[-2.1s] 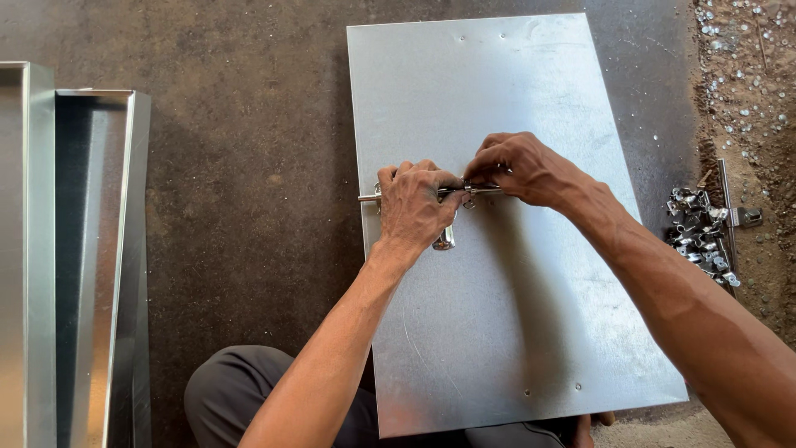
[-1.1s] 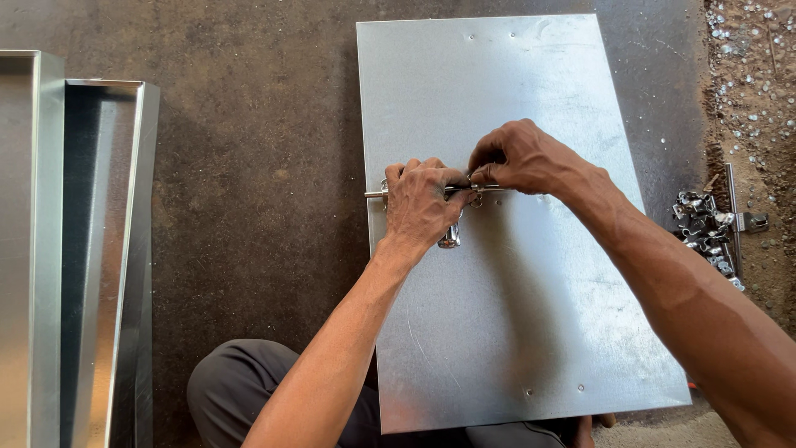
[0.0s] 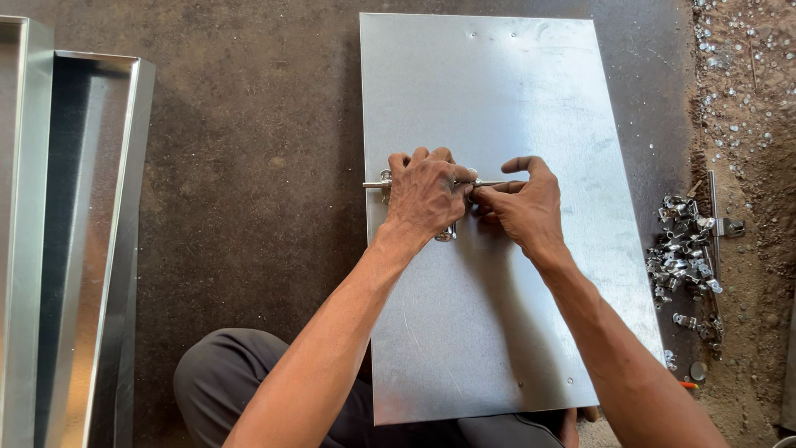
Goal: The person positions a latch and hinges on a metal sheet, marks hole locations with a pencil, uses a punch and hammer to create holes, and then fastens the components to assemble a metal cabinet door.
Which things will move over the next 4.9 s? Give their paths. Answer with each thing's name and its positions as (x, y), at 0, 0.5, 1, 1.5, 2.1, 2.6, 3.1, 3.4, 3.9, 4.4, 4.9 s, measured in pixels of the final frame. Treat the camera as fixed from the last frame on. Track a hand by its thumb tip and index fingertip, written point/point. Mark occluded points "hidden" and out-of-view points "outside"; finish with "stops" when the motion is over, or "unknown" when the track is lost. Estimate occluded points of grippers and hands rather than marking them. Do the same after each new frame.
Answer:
metal door panel with green inside: (500, 214) (503, 214) (667, 143) (571, 167) (451, 192) (427, 131) (440, 132) (438, 180) (434, 172) (439, 170) (442, 172)
steel sliding bolt latch: (448, 185) (442, 183) (627, 104) (579, 304) (516, 324) (460, 251) (468, 250) (474, 332) (472, 324) stops
wooden-handled hammer: hidden hidden hidden hidden (580, 348) (580, 348) (580, 348) (574, 335) (587, 355) (562, 253) (540, 244)
left hand: (469, 187)/(474, 180) (398, 231)/(402, 214) (588, 332)/(557, 118) (501, 296)/(578, 260) (416, 239)/(437, 231) (383, 178)/(413, 161) (398, 168)/(425, 153) (411, 234)/(429, 221) (415, 228)/(431, 217) (422, 228)/(437, 218) (431, 226)/(443, 216)
right hand: (481, 189)/(507, 167) (483, 191)/(479, 166) (684, 153)/(690, 117) (584, 222)/(541, 204) (531, 248)/(484, 235) (467, 308)/(498, 226) (449, 325)/(453, 301) (573, 353)/(593, 347) (615, 385)/(621, 375) (578, 335)/(563, 341) (556, 305)/(550, 334)

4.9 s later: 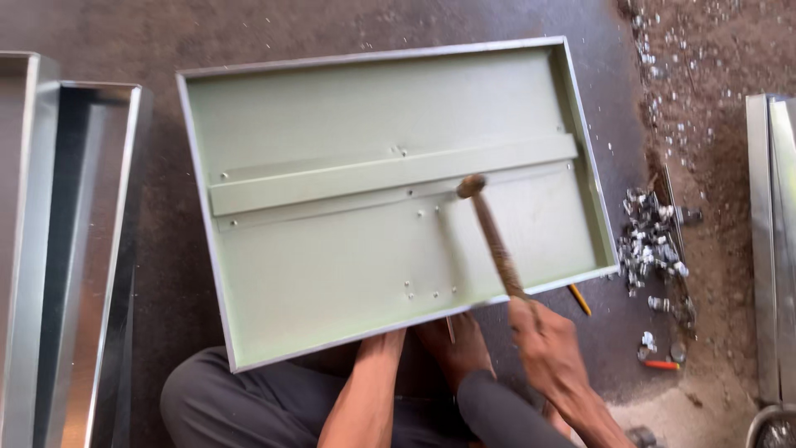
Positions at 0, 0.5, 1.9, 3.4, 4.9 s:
metal door panel with green inside: (400, 193) (397, 190) (449, 175) (453, 175) outside
steel sliding bolt latch: (450, 330) (450, 324) (492, 311) (494, 315) outside
wooden-handled hammer: (496, 249) (661, 326) (609, 203) (506, 264) (538, 329)
left hand: (397, 244)/(409, 233) (400, 250)/(410, 239) (471, 273)/(463, 258) (429, 304)/(476, 238) unknown
right hand: (520, 304)/(519, 332) (650, 363)/(607, 341) (569, 270)/(579, 268) (526, 303)/(527, 320) (429, 360)/(418, 341)

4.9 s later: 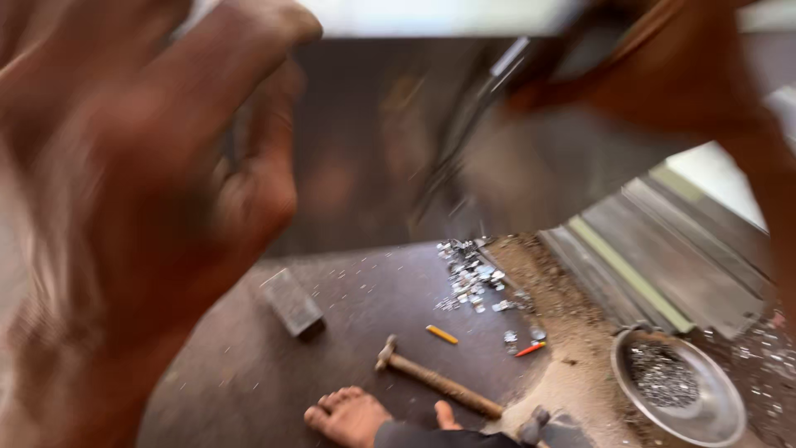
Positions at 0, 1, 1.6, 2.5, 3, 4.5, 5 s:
metal door panel with green inside: (435, 131) (653, 93) (650, 91) (610, 77) hidden hidden hidden
plain silver metal door panel: outside outside outside outside outside (205, 268) (278, 274)
left hand: (268, 143)/(289, 87) (263, 342)/(263, 334) (279, 400)/(282, 383) (270, 391)/(271, 383) (73, 437)/(50, 431) (244, 284)/(241, 289) (269, 375)/(258, 378)
right hand: (321, 427)/(308, 417) (585, 135)/(604, 112) (625, 133)/(627, 100) (577, 143)/(603, 130) (317, 380)/(294, 368) (355, 254)/(340, 255) (418, 267)/(417, 275)

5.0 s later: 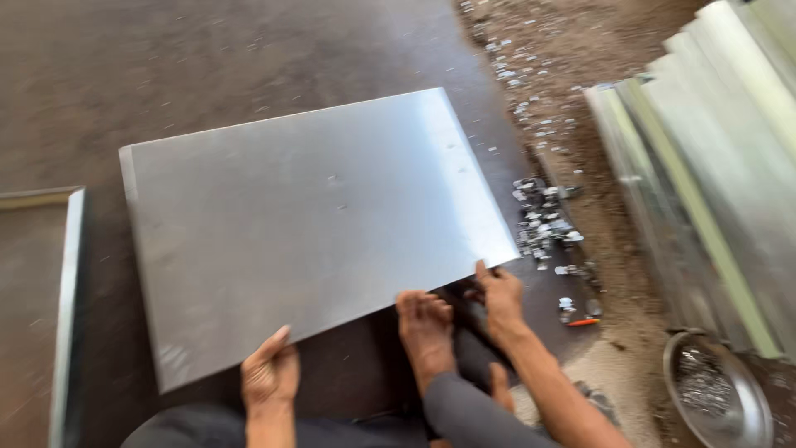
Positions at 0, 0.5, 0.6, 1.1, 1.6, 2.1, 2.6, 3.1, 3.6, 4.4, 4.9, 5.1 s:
steel sliding bolt latch: (557, 193) (557, 193) (557, 193) (557, 193) (557, 193) (557, 193) (557, 193) (557, 193) (557, 202) (425, 249) (374, 254) (378, 273)
small steel guide bracket: (565, 270) (565, 270) (556, 266) (479, 336) (468, 331) (478, 335) (467, 317) (459, 321) (400, 306) (291, 279) (325, 291) (365, 318)
left hand: (278, 332)/(264, 332) (449, 331)/(447, 324) (491, 323)/(488, 313) (498, 305)/(494, 324) (495, 318)/(492, 323) (504, 314)/(503, 317) (509, 307)/(499, 307) (500, 308)/(499, 308) (485, 315)/(480, 307) (297, 286)/(286, 267) (312, 278)/(315, 272) (309, 266)/(304, 252)
right hand: (485, 265)/(478, 270) (562, 279)/(570, 260) (565, 274)/(568, 254) (540, 222)/(547, 199) (580, 295)/(578, 287) (520, 391)/(521, 378) (552, 197)/(558, 190) (560, 235)/(560, 230) (575, 216)/(559, 192) (435, 274)/(424, 276) (389, 281)/(379, 287) (408, 278)/(393, 282)

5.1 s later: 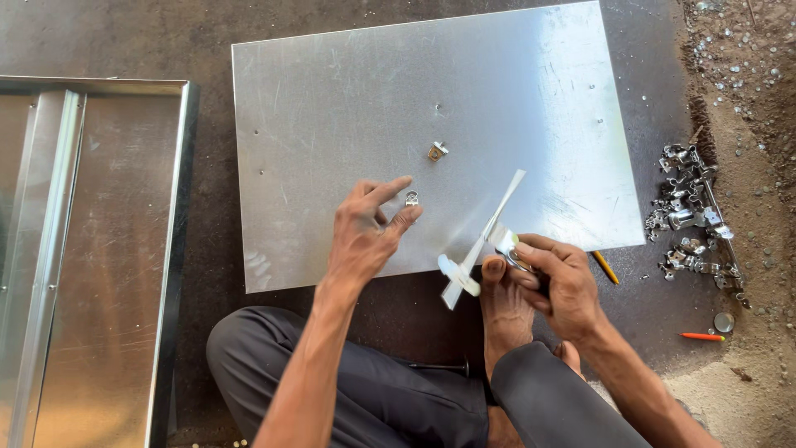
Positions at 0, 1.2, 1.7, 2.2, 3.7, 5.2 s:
steel sliding bolt latch: (488, 234) (492, 188) (449, 225) (446, 228) (438, 229) (438, 227)
small steel guide bracket: (459, 275) (467, 193) (448, 240) (451, 240) (439, 244) (433, 247)
small steel guide bracket: (410, 202) (515, 174) (449, 203) (440, 203) (420, 171) (417, 173)
small steel latch catch: (437, 152) (498, 210) hidden hidden hidden hidden
short yellow pencil: (604, 266) (604, 266) (604, 266) (604, 266) (476, 246) (448, 249)
left hand: (417, 210)/(414, 193) (483, 225)/(488, 223) (427, 252)/(425, 226) (447, 208)/(429, 197) (443, 239)/(426, 160) (446, 234)/(428, 161)
right hand: (523, 248)/(502, 247) (513, 221)/(494, 211) (476, 226)/(467, 213) (484, 237)/(460, 214) (470, 248)/(469, 233) (440, 257)/(433, 242)

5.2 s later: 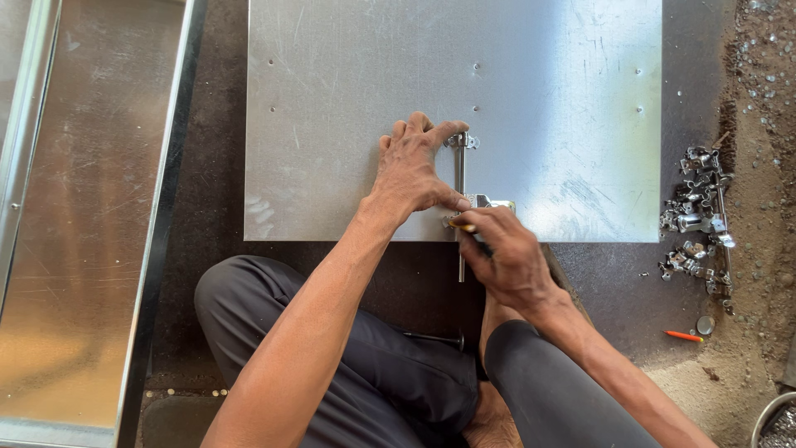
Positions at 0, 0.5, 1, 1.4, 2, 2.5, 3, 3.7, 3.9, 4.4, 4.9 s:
short yellow pencil: (468, 228) (487, 135) (477, 139) (469, 142) (551, 201) (522, 201) (558, 223) (518, 224) (518, 223) (518, 212) (518, 206)
left hand: (470, 212)/(465, 127) (464, 216)/(466, 129) (466, 214)/(468, 130) (468, 212)/(467, 128) (469, 217)/(465, 121) (464, 204)/(455, 169) (496, 225)/(492, 192) (491, 227)/(492, 207) stops
right hand: (463, 236)/(459, 219) (486, 138)/(486, 130) (474, 143)/(475, 135) (464, 151)/(463, 135) (552, 194)/(543, 208) (521, 217)/(503, 221) (552, 229)/(551, 219) (509, 235)/(513, 218) (507, 235)/(512, 217) (512, 219)/(516, 205) (506, 217)/(511, 202)

